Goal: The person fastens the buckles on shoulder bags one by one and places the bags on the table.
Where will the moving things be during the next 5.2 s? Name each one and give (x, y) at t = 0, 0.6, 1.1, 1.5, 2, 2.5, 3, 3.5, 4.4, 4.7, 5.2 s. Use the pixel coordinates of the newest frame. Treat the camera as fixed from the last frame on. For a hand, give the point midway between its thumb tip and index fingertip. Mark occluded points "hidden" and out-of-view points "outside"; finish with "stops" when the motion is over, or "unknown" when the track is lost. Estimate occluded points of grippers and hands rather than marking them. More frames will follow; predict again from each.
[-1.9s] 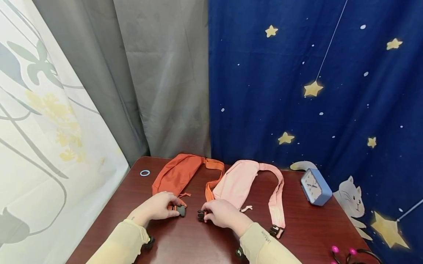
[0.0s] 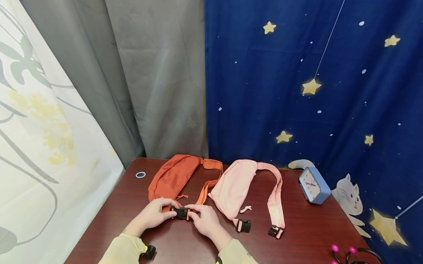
left hand: (173, 212) (173, 213) (173, 212) (173, 212) (173, 213) (173, 213) (173, 214) (177, 210) (210, 209) (222, 214) (237, 220)
right hand: (182, 210) (179, 210) (178, 210) (178, 210) (177, 210) (176, 211) (176, 212) (179, 210) (240, 202) (259, 210) (271, 229)

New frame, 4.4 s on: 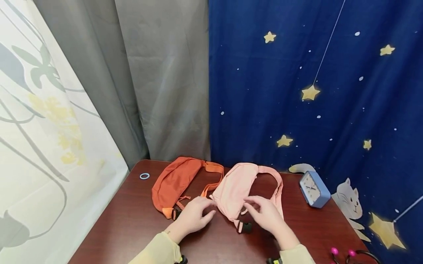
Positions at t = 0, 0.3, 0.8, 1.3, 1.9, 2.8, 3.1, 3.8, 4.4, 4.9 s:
left hand: (212, 210) (223, 214) (238, 220) (241, 223) (239, 225) stops
right hand: (241, 203) (260, 211) (271, 230) (273, 233) (266, 218) (253, 219) (251, 220) (248, 220) stops

